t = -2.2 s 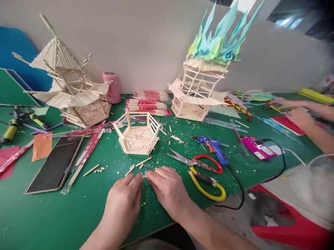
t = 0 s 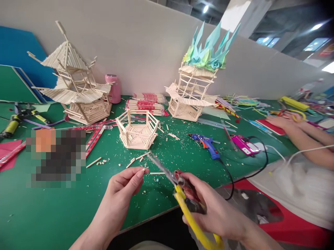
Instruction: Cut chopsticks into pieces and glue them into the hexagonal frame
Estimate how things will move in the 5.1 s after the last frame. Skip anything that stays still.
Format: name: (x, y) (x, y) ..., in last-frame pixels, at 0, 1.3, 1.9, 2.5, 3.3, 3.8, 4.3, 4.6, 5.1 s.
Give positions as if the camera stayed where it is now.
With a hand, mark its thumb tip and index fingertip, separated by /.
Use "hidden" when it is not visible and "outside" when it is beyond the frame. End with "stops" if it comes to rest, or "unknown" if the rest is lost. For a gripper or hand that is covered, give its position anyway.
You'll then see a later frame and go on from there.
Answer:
scissors with red and yellow handles: (177, 185) (150, 166) (168, 169) (166, 172) (188, 147) stops
hexagonal chopstick frame: (138, 132) (138, 132) (138, 132) (138, 132) (138, 132) (138, 132) (138, 131) (139, 125) (139, 116)
short chopstick piece: (145, 169) (126, 156) (143, 157) (155, 162) (168, 167) (150, 172) (138, 145) (141, 132) (150, 103)
left hand: (146, 170)/(149, 173) (124, 159)/(130, 158) (142, 162)/(149, 159) (139, 162)/(142, 171) (166, 168)/(170, 176) (149, 169)/(148, 185) (127, 142)/(129, 142) (129, 131)/(130, 135) (131, 113)/(132, 125)
right hand: (182, 221)/(173, 180) (155, 188)/(149, 161) (170, 187)/(167, 170) (165, 183)/(167, 178) (181, 160)/(174, 157) (154, 170)/(150, 172) (149, 145)/(145, 146) (150, 132)/(146, 132) (155, 106)/(151, 107)

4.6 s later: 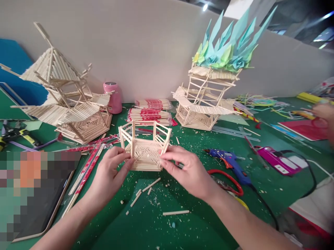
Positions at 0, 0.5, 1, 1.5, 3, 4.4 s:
hexagonal chopstick frame: (146, 147) (145, 135) (143, 138) (144, 139) stops
short chopstick piece: (149, 161) (160, 123) (145, 145) (144, 146) (151, 145) (152, 147)
left hand: (132, 159)/(134, 162) (134, 136)/(136, 150) (136, 140)/(137, 154) (136, 141)/(138, 153) (142, 144)/(142, 157) (146, 149)/(143, 152)
right hand: (162, 162)/(156, 161) (167, 127)/(162, 128) (157, 141)/(150, 148) (155, 143)/(151, 149) (163, 140)/(162, 143) (163, 140)/(161, 141)

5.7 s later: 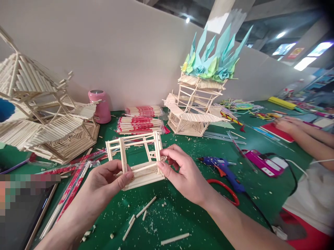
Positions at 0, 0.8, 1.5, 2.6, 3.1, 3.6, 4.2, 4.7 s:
scissors with red and yellow handles: (219, 189) (219, 189) (219, 189) (219, 189) (219, 189) (207, 197) (225, 216) (195, 249)
hexagonal chopstick frame: (137, 160) (135, 160) (136, 160) (143, 167) stops
short chopstick piece: (144, 165) (138, 169) (145, 166) (168, 218) (151, 233) outside (157, 233) (151, 234)
left hand: (136, 172)/(133, 177) (129, 165)/(129, 181) (135, 170)/(135, 172) (139, 190)/(140, 189) unknown
right hand: (158, 163)/(157, 159) (149, 165)/(149, 172) (159, 172)/(155, 157) (182, 212)/(177, 216) outside (231, 213)/(217, 193) (239, 233)/(219, 205) outside/(191, 224)

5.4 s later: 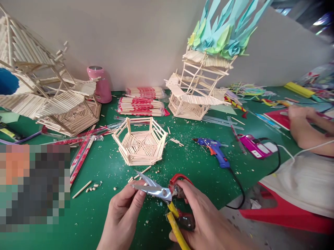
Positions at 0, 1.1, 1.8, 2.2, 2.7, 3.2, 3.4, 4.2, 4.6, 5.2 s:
scissors with red and yellow handles: (170, 199) (176, 216) (175, 212) (175, 214) (175, 217) (179, 219) (177, 216) (177, 215) (177, 221) (177, 222)
short chopstick piece: (142, 187) (150, 195) (149, 193) (149, 193) (150, 192) (152, 194) (150, 193) (150, 196) (147, 194) (145, 191)
left hand: (146, 190)/(151, 184) (152, 200)/(160, 198) (149, 198)/(160, 192) (147, 200)/(158, 195) (144, 199)/(151, 201) (148, 199)/(150, 211) (149, 199)/(151, 208) (149, 201)/(154, 207) (149, 199)/(151, 211) (147, 201)/(148, 212)
right hand: (174, 231)/(171, 188) outside/(172, 206) (180, 248)/(173, 205) outside/(173, 209) (180, 240)/(174, 218) (182, 239)/(176, 219) (179, 236)/(176, 213) (174, 242)/(173, 208) (180, 243)/(175, 220) (177, 247)/(175, 224)

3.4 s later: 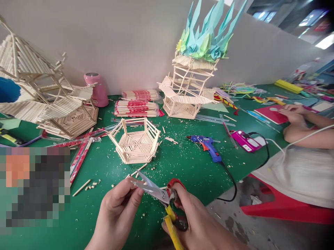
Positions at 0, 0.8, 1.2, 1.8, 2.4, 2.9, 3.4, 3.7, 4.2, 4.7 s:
scissors with red and yellow handles: (168, 203) (168, 202) (168, 206) (167, 207) (167, 201) (168, 205) (167, 213) (167, 213) (170, 204) (168, 203)
short chopstick piece: (144, 184) (143, 186) (141, 185) (139, 183) (142, 185) (143, 189) (140, 191) (141, 187) (140, 185) (139, 184)
left hand: (142, 189)/(145, 197) (142, 190)/(147, 195) (142, 189)/(145, 199) (141, 191)/(142, 200) (140, 187)/(147, 191) (141, 192)/(147, 196) (142, 195)/(152, 198) (142, 191)/(148, 195) (140, 188)/(143, 187) (139, 187)/(143, 187)
right hand: (172, 222)/(169, 203) (168, 229)/(167, 199) (173, 228)/(168, 209) (170, 232)/(168, 211) (166, 231)/(165, 198) (169, 231)/(168, 202) (176, 237)/(171, 217) (171, 231)/(169, 219) (172, 228)/(171, 203) (167, 226)/(167, 202)

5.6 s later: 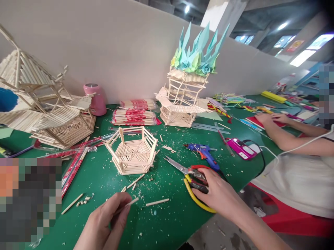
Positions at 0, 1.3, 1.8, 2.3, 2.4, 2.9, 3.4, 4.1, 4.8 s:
scissors with red and yellow handles: (191, 175) (199, 172) stops
hexagonal chopstick frame: (132, 151) (129, 149) (124, 147) (123, 145) (123, 144) (124, 144) (125, 144) (124, 144) (127, 144)
short chopstick piece: (131, 202) (140, 157) (129, 154) (128, 153) (127, 153) (130, 151) (131, 151) (130, 151) (133, 151)
left hand: (129, 208)/(132, 205) (126, 157)/(127, 165) (119, 152)/(119, 166) (122, 151)/(121, 163) (122, 151)/(121, 163) (126, 153)/(124, 161) (126, 153)/(125, 159) (124, 153)/(123, 161) (126, 154)/(127, 155)
right hand: (197, 185)/(197, 172) (151, 161)/(146, 158) (140, 152)/(135, 154) (140, 150)/(134, 155) (140, 150)/(134, 156) (139, 150)/(130, 146) (143, 148)/(141, 155) (142, 149)/(138, 152) (143, 153)/(137, 149)

